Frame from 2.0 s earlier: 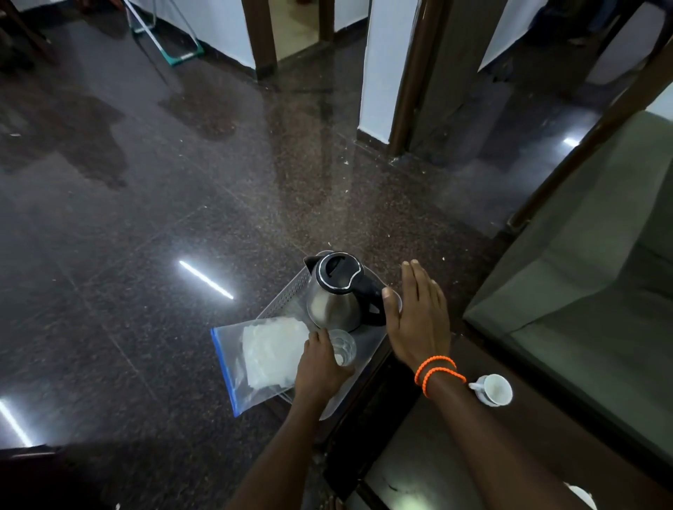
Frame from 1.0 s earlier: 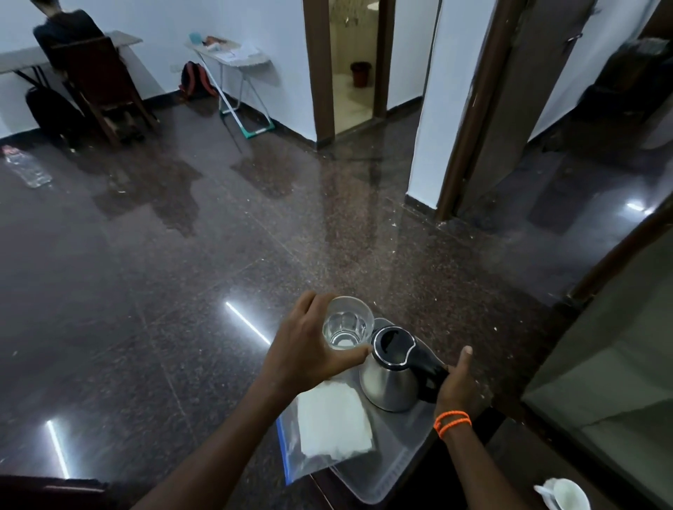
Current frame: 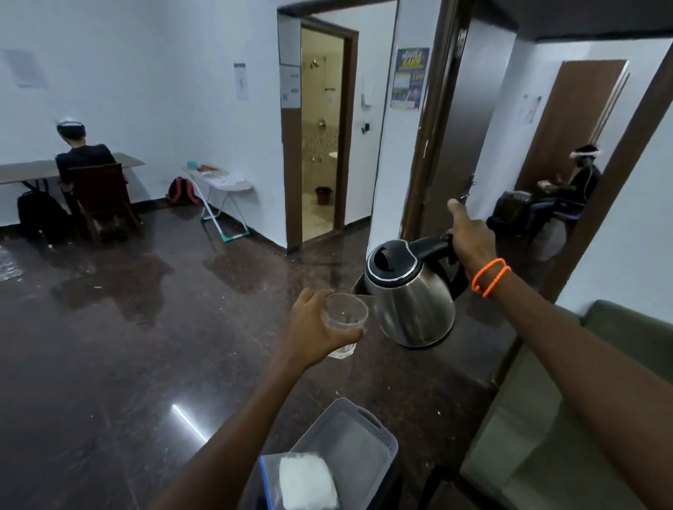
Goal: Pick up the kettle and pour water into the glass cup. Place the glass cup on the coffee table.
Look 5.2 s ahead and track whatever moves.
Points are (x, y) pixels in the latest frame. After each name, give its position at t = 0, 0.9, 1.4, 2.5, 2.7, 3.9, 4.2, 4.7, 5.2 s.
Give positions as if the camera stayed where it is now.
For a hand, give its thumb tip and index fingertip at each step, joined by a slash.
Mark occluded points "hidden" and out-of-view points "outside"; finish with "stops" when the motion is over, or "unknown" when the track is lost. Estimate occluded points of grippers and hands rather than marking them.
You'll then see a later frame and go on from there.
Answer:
steel electric kettle: (410, 293) (418, 278) (426, 273) (417, 278) (418, 280) (390, 349) (373, 392) (353, 437) (348, 438)
clear glass cup: (344, 324) (352, 339) (348, 352) (342, 359) (342, 360) (338, 368) (326, 387) (315, 432) (342, 449)
left hand: (364, 331)/(337, 293) (376, 350)/(347, 306) (373, 363)/(342, 319) (369, 371)/(339, 328) (368, 372)/(336, 330) (356, 384)/(335, 350) (343, 401)/(326, 370) (329, 447)/(317, 413) (357, 465)/(344, 427)
right hand: (452, 199)/(441, 235) (391, 187)/(425, 219) (397, 177)/(433, 209) (385, 189)/(417, 220) (385, 192)/(417, 224) (434, 287)/(428, 310) (417, 352)/(411, 363) (388, 418)/(382, 413) (396, 428)/(394, 428)

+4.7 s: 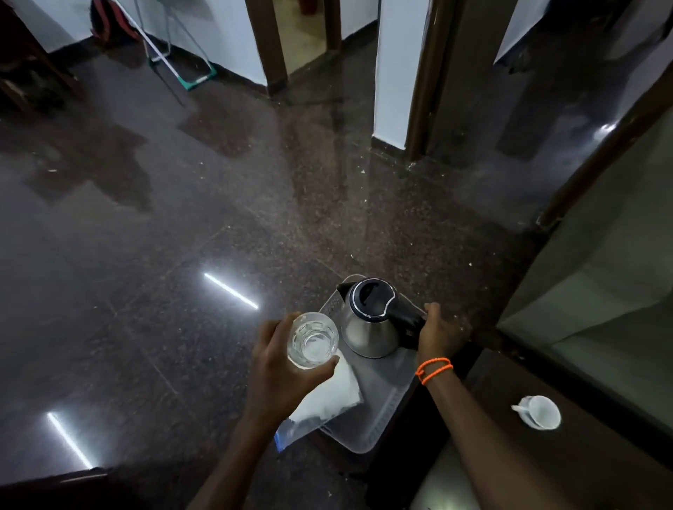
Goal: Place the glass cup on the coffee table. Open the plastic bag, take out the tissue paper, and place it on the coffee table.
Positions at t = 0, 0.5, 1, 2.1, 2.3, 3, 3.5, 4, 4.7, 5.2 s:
clear glass cup: (313, 341) (356, 358) (543, 428) (625, 455) stops
blue-zip plastic bag of tissues: (324, 400) (324, 400) (324, 400) (324, 400) (324, 400) (324, 400) (324, 400) (309, 386) (460, 414) outside
left hand: (336, 367)/(309, 320) (383, 392)/(358, 337) (607, 498)/(588, 425) (662, 496)/(653, 445) (665, 500)/(655, 439) (522, 429)/(514, 401) (335, 399)/(328, 380) (273, 392)/(268, 405) (471, 408)/(461, 418) outside
right hand: (425, 305)/(417, 302) (441, 319)/(438, 321) (566, 466)/(592, 425) (640, 478)/(658, 464) (646, 482)/(661, 460) (527, 442)/(531, 405) (345, 434)/(344, 393) (321, 425)/(313, 417) (476, 459)/(479, 426) outside

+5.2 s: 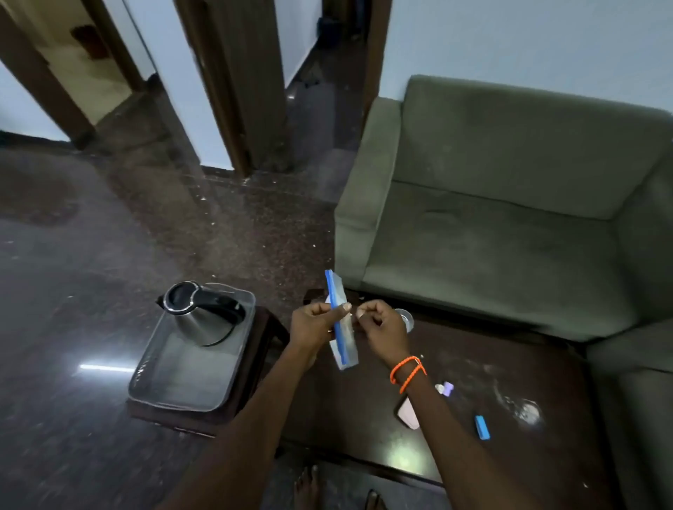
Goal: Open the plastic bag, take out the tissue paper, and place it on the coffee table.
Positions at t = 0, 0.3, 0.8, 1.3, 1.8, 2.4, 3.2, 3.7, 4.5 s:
blue-zip plastic bag of tissues: (340, 321) (361, 331) (406, 341) (430, 343) (421, 331) (434, 341) (432, 356) (429, 360) (410, 343)
white folded tissue paper: hidden hidden hidden hidden hidden (460, 335) (486, 355) (482, 361) (463, 332)
left hand: (350, 308)/(343, 317) (387, 306)/(389, 324) (434, 328)/(426, 335) (415, 331)/(415, 334) (389, 317)/(392, 329) (410, 328)/(409, 331) (418, 352)/(421, 350) (418, 355)/(419, 353) (397, 337)/(399, 333)
right hand: (358, 316)/(359, 317) (376, 343)/(393, 324) (429, 342)/(433, 340) (467, 345)/(457, 347) (440, 339)/(441, 327) (474, 336)/(465, 345) (492, 352)/(493, 351) (493, 355)/(497, 351) (471, 331)/(475, 326)

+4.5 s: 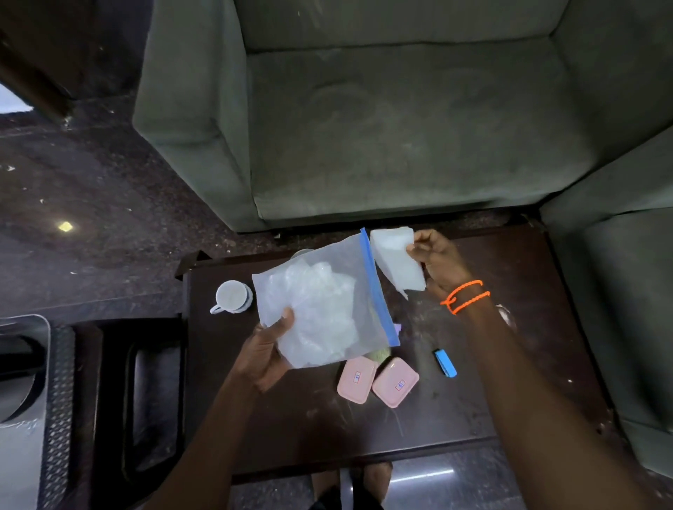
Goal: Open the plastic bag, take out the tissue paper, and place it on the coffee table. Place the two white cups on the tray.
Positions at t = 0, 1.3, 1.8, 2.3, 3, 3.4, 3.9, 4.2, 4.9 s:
blue-zip plastic bag of tissues: (324, 303) (405, 334) (476, 384) (463, 379) (477, 375) stops
white folded tissue paper: (396, 259) (396, 281) stops
small white cup: (232, 297) (232, 297) (232, 297) (232, 297) (239, 296) (237, 299) (168, 338) (53, 407) outside
small white cup: (341, 332) (341, 332) (341, 332) (341, 332) (330, 327) (324, 324) (235, 345) (118, 387) outside
left hand: (295, 308)/(302, 295) (388, 336)/(387, 325) (450, 386)/(439, 380) (406, 371)/(411, 366) (256, 319)/(227, 288) (247, 314)/(226, 298) (176, 352)/(154, 334) (51, 434)/(32, 414) outside
right hand: (408, 253)/(411, 246) (456, 324)/(447, 314) (519, 368)/(516, 357) (507, 365)/(514, 341) (311, 344)/(338, 308) (312, 338)/(332, 309) (224, 370)/(234, 328) (104, 420)/(114, 365) outside

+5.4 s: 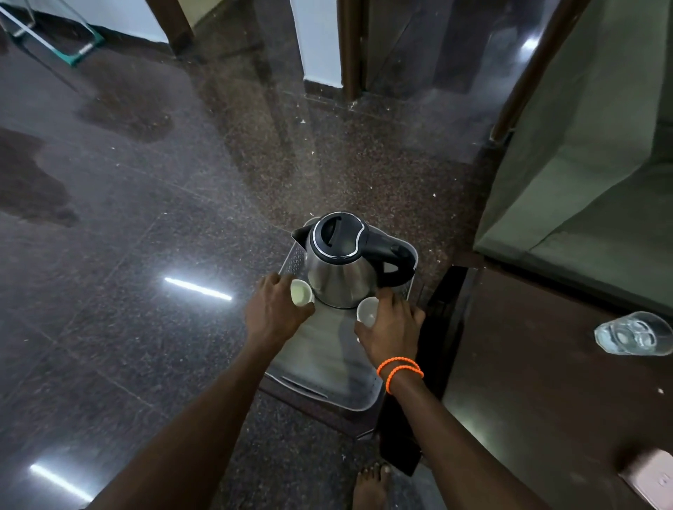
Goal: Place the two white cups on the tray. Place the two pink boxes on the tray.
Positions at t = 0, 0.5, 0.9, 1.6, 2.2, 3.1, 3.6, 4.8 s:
small pink box: (652, 478) (652, 478) (652, 478) (668, 490) (599, 420) (305, 345) (303, 353) (296, 347)
small pink box: outside outside outside outside (646, 445) (335, 366) (324, 363) (341, 367)
left hand: (314, 306)/(294, 280) (411, 350)/(400, 331) (624, 450)/(610, 411) outside (600, 446)/(619, 398) (298, 379)/(315, 316) (287, 373)/(310, 331) (504, 375)/(496, 361)
right hand: (356, 325)/(377, 301) (428, 351)/(457, 323) (610, 450)/(640, 438) outside (633, 477)/(651, 432) (335, 399)/(334, 345) (321, 392)/(324, 346) (507, 398)/(515, 382)

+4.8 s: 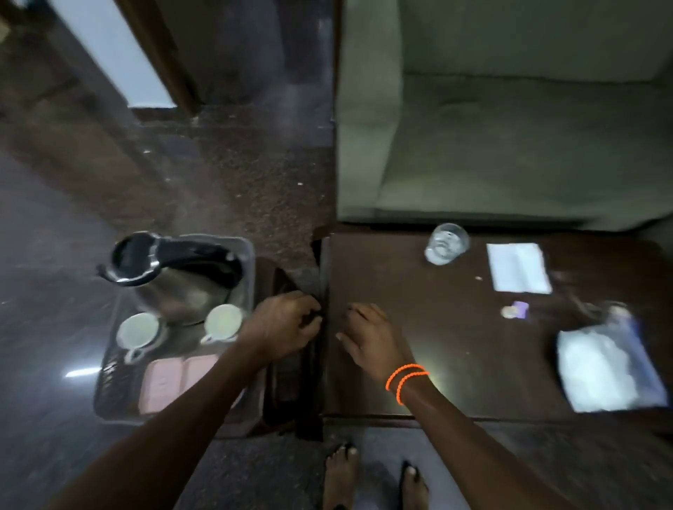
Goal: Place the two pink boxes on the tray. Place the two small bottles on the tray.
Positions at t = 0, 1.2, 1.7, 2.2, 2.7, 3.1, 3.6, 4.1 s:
small cream-capped bottle: (508, 312) (512, 303) (481, 289) (315, 291) (172, 355) (171, 391) (195, 392) (223, 394)
small purple bottle: (520, 309) (514, 313) (498, 293) (337, 285) (211, 337) (201, 360) (203, 366) (203, 366)
left hand: (321, 319)/(319, 311) (505, 307)/(505, 308) (479, 295)/(475, 292) (322, 295)/(311, 300) (192, 354)/(183, 364) (192, 387)/(184, 383) (207, 379)/(188, 362) (415, 332)/(402, 313)
right hand: (342, 336)/(346, 320) (517, 319)/(509, 312) (499, 293)/(493, 287) (339, 290)/(337, 288) (204, 341)/(207, 337) (194, 366)/(195, 361) (217, 367)/(216, 342) (444, 346)/(445, 332)

